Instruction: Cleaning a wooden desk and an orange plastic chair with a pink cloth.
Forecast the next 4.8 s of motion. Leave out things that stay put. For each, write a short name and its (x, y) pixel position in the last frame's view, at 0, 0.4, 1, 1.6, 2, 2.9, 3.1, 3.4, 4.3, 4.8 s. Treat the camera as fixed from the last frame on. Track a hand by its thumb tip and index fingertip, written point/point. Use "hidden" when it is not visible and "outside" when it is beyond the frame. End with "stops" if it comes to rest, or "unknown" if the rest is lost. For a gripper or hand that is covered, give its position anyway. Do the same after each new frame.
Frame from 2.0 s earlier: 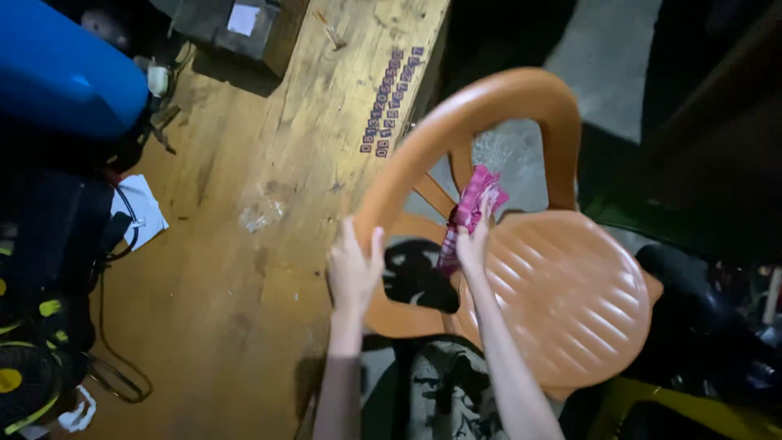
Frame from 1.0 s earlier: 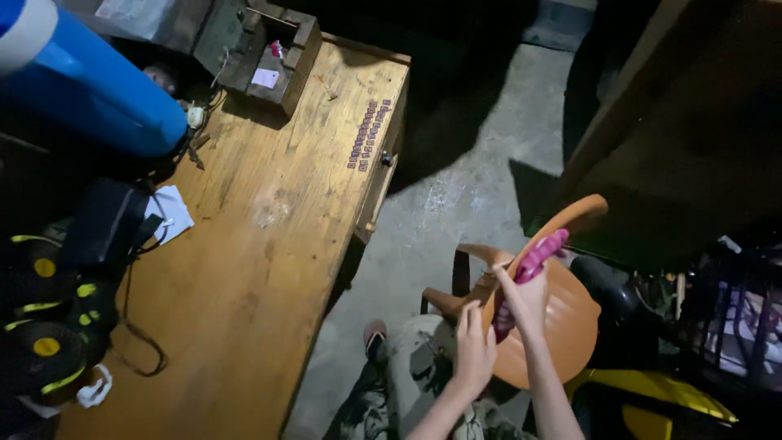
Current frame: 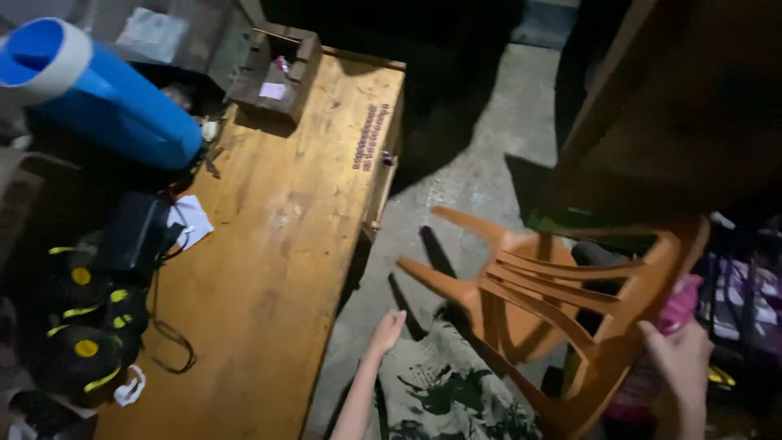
orange plastic chair: (556, 299) (532, 309) (512, 305) (505, 287) (497, 276) (501, 269) (515, 265) (525, 274) (532, 282) (534, 278)
pink striped cloth: (670, 318) (651, 312) (668, 296) (642, 257) (618, 239) (618, 243) (622, 245) (664, 254) (626, 278) (625, 316)
left hand: (404, 313)/(401, 320) (444, 314)/(436, 323) (445, 323)/(443, 320) (425, 311)/(423, 307) (422, 307)/(421, 303) (531, 216)/(530, 198) (606, 208)/(607, 196) (613, 217)/(599, 222) (619, 230)/(617, 231) (618, 218)/(607, 224)
right hand: (642, 327)/(666, 333) (631, 341)/(649, 305) (650, 338)/(678, 295) (628, 284)/(640, 256) (604, 264)/(618, 241) (605, 259)/(619, 246) (607, 257)/(622, 244) (661, 268)/(685, 271) (565, 260)/(583, 253) (587, 327)/(608, 292)

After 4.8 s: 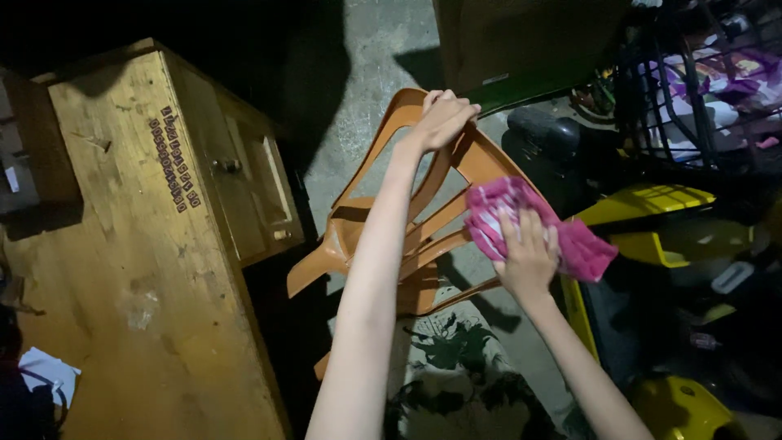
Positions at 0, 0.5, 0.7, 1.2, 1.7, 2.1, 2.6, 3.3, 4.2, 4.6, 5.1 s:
orange plastic chair: (422, 232) (422, 236) (423, 237) (443, 230) (457, 232) (448, 228) (434, 221) (428, 233) stops
pink striped cloth: (532, 226) (520, 201) (515, 194) (546, 250) (559, 221) (562, 205) (542, 202) (504, 224) (477, 149) (456, 139) (491, 175)
left hand: (475, 113)/(471, 124) (467, 116)/(467, 120) (466, 112)/(461, 113) (475, 109)/(460, 120) (487, 135)/(470, 119) (419, 161)/(414, 148) (414, 192)/(416, 203) (417, 196)/(424, 202) (423, 197)/(417, 207) (423, 198)/(418, 207) (416, 195)/(411, 212)
right hand: (501, 255)/(502, 211) (458, 220)/(464, 174) (449, 210)/(453, 169) (510, 272)/(529, 236) (531, 214)/(580, 190) (558, 193)/(573, 183) (527, 186)/(555, 168) (453, 213)/(432, 197) (433, 123)/(423, 99) (414, 117)/(403, 89) (488, 180)/(474, 133)

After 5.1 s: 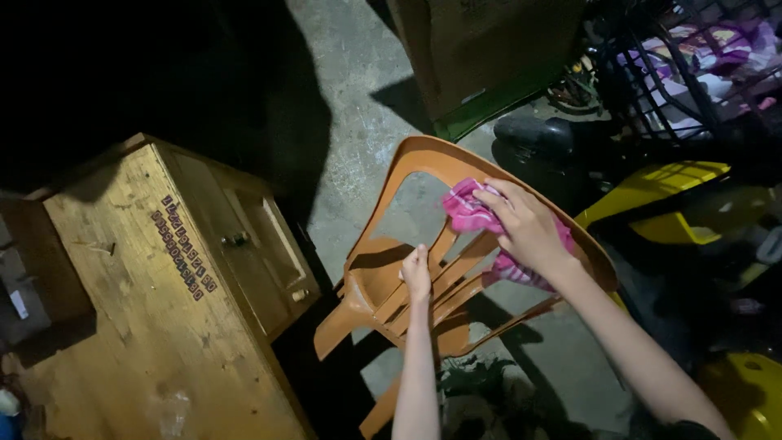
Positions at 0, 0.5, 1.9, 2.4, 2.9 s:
orange plastic chair: (446, 275) (439, 275) (459, 286) (460, 294) (475, 289)
pink striped cloth: (501, 230) (459, 200) (440, 223) (526, 293) (606, 353)
left hand: (425, 246)/(424, 263) (423, 245)/(424, 257) (443, 263)/(442, 263) (447, 269)/(448, 276) (454, 266)/(450, 281)
right hand: (499, 233)/(475, 194) (412, 172)/(407, 154) (430, 197)/(425, 181) (567, 295)/(570, 245) (657, 329)/(644, 328)

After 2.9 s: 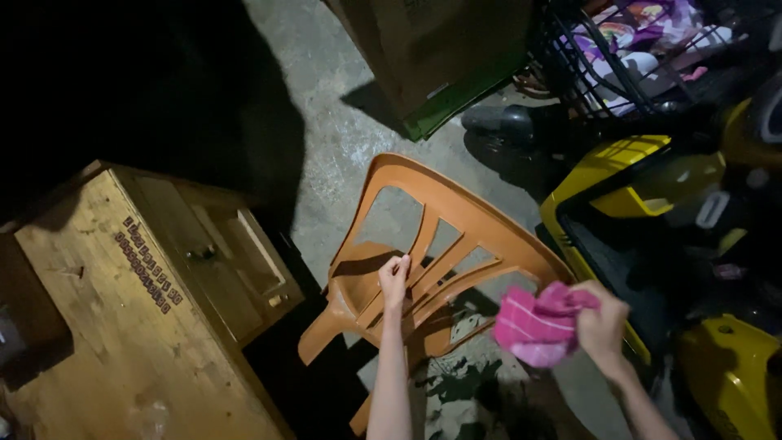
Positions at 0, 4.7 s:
orange plastic chair: (428, 279) outside
pink striped cloth: (540, 324) outside
left hand: (406, 258)/(404, 273) outside
right hand: (581, 297)/(571, 297) outside

